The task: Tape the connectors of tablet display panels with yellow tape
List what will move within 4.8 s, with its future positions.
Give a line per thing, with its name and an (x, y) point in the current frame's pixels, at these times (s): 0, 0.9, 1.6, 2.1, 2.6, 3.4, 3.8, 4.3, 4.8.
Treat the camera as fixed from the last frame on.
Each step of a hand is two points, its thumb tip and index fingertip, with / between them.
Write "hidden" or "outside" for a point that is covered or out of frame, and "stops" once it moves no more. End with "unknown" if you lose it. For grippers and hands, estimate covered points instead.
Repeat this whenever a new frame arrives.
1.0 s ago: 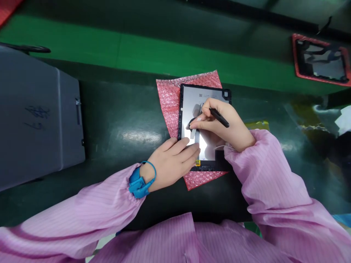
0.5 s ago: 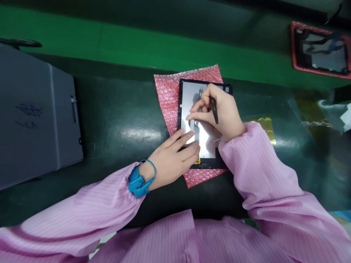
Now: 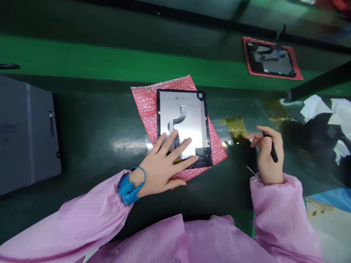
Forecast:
tablet display panel on pink bubble wrap: (184, 129) (182, 128) (182, 128) (182, 135) (112, 53) (41, 27) stops
tablet display panel on pink bubble wrap: (271, 60) (271, 60) (271, 60) (271, 60) (271, 60) (256, 35) hidden (182, 136) (182, 139)
black tweezers: (271, 148) (258, 153) (258, 153) (248, 143) (266, 158) (268, 154) (272, 157) (271, 156) (254, 179)
left hand: (187, 184)/(196, 157) (180, 176)/(191, 159) (179, 175)/(191, 159) (194, 190)/(193, 156) (148, 79)/(134, 62) unknown
right hand: (264, 136)/(257, 129) (242, 145)/(243, 152) (241, 145)/(243, 150) (237, 150)/(236, 147) (252, 155)/(255, 155) (257, 152)/(254, 147) (260, 154)/(258, 145) (262, 155)/(259, 150) (242, 173)/(239, 167)

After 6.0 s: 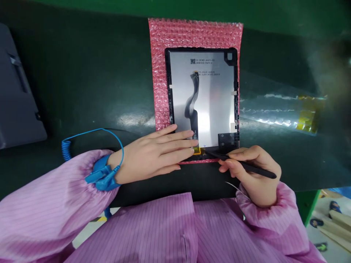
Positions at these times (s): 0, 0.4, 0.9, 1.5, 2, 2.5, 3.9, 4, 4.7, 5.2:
tablet display panel on pink bubble wrap: (202, 102) (202, 102) (202, 102) (202, 102) (202, 102) (202, 102) (202, 102) (202, 102) (202, 102) (191, 73)
black tweezers: (241, 164) (239, 164) (238, 164) (238, 164) (252, 160) (258, 169) (216, 92) (216, 93) (219, 63) (278, 115)
white tape strip: hidden hidden hidden hidden hidden hidden (184, 117) (184, 117) outside outside
left hand: (180, 166)/(192, 153) (181, 165)/(193, 153) (182, 164)/(194, 154) (183, 166)/(194, 152) (104, 171)/(134, 138) unknown
right hand: (222, 164)/(232, 163) (220, 165)/(231, 165) (219, 163)/(230, 165) (220, 162)/(232, 163) (229, 162)/(229, 160) (236, 169)/(236, 164) (182, 110)/(210, 100) (182, 109)/(209, 99) (193, 67)/(222, 57) (255, 119)/(262, 112)

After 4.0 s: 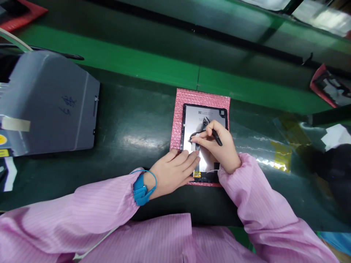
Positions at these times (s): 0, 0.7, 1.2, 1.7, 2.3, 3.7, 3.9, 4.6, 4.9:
tablet display panel on pink bubble wrap: (204, 142) (204, 142) (200, 123) (164, 40) (176, 44) stops
black tweezers: (215, 134) (217, 118) (261, 155) (237, 158) (303, 172) (281, 166) (285, 166) (279, 161) (308, 158)
clear film sheet with yellow tape pieces: (269, 153) (269, 153) (269, 159) (243, 152) (223, 156) (236, 154) (238, 153) (231, 154) (235, 151)
white tape strip: (194, 146) (166, 47) (166, 47) (166, 47) (166, 47) hidden hidden hidden hidden
left hand: (195, 174)/(198, 159) (194, 178)/(198, 160) (196, 155)/(207, 140) (202, 84)/(203, 60) (186, 181)/(197, 169) (244, 165)/(250, 156) (243, 162)/(250, 155) (234, 163)/(238, 157) (240, 159)/(244, 153)
right hand: (192, 141)/(210, 137) (202, 117)/(219, 115) (244, 155)/(251, 151) (224, 158)/(231, 153) (310, 168)/(287, 157) (264, 152)/(265, 158) (267, 154)/(274, 157) (261, 150)/(265, 156) (300, 147)/(302, 157)

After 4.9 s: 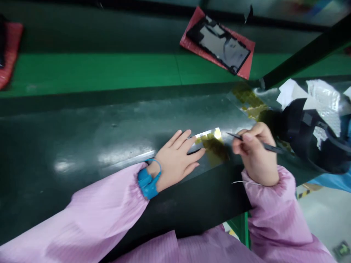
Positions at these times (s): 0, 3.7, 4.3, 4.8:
tablet display panel on pink bubble wrap: (218, 45) (107, 164) (122, 147) (109, 142)
black tweezers: (255, 142) (211, 150) (204, 165) (165, 189)
clear film sheet with yellow tape pieces: (189, 153) hidden (202, 134) (202, 134)
small yellow tape piece: hidden (184, 146) (170, 156) (129, 179)
left hand: (199, 160)/(204, 149) (96, 176)/(121, 167) (111, 181)/(70, 149) (119, 191)/(129, 172)
right hand: (244, 133)/(252, 141) (210, 140)/(202, 131) (191, 159)/(197, 165) (152, 180)/(159, 189)

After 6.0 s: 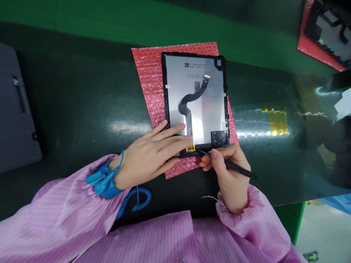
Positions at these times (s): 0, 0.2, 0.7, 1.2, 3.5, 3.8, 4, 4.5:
black tweezers: (226, 163) (227, 164) (226, 163) (226, 163) (300, 138) (270, 125) (240, 102) (209, 88)
small yellow tape piece: (191, 148) (191, 148) (191, 148) (191, 148) (192, 136) stops
white tape strip: hidden hidden hidden hidden (285, 153) (250, 133) (215, 115) (178, 112)
left hand: (177, 156)/(190, 141) (177, 155)/(190, 141) (179, 156)/(191, 142) (177, 158)/(191, 150) unknown
right hand: (211, 152)/(216, 162) (214, 153)/(219, 164) (211, 151)/(217, 162) (212, 151)/(218, 160) (265, 158)/(279, 134) (244, 149)/(252, 118) (212, 120)/(233, 111) (177, 100)/(202, 89)

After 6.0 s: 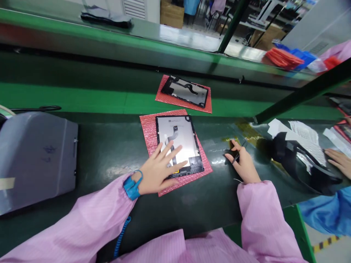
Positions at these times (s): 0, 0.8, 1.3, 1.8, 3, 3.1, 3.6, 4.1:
tablet display panel on pink bubble wrap: (178, 145) (175, 146) (145, 115) (125, 86) stops
tablet display panel on pink bubble wrap: (185, 92) (175, 88) (216, 103) (222, 109) (178, 144) stops
black tweezers: (236, 156) (174, 101) hidden hidden (246, 142) (246, 142) (227, 163) (198, 179)
small yellow tape piece: hidden hidden hidden hidden (228, 137) (228, 137) (204, 156) (174, 172)
left hand: (178, 180)/(185, 162) (179, 185)/(187, 165) (156, 140)/(156, 125) (170, 103)/(179, 112) (169, 157)/(167, 132) (169, 162)/(174, 139) (166, 178)/(174, 162) (165, 182)/(176, 171)
right hand: (226, 156)/(234, 152) (182, 100)/(177, 93) (240, 104)/(244, 105) (238, 93)/(245, 98) (234, 138)/(237, 142) (235, 137)/(238, 142) (217, 156)/(222, 163) (187, 175)/(192, 180)

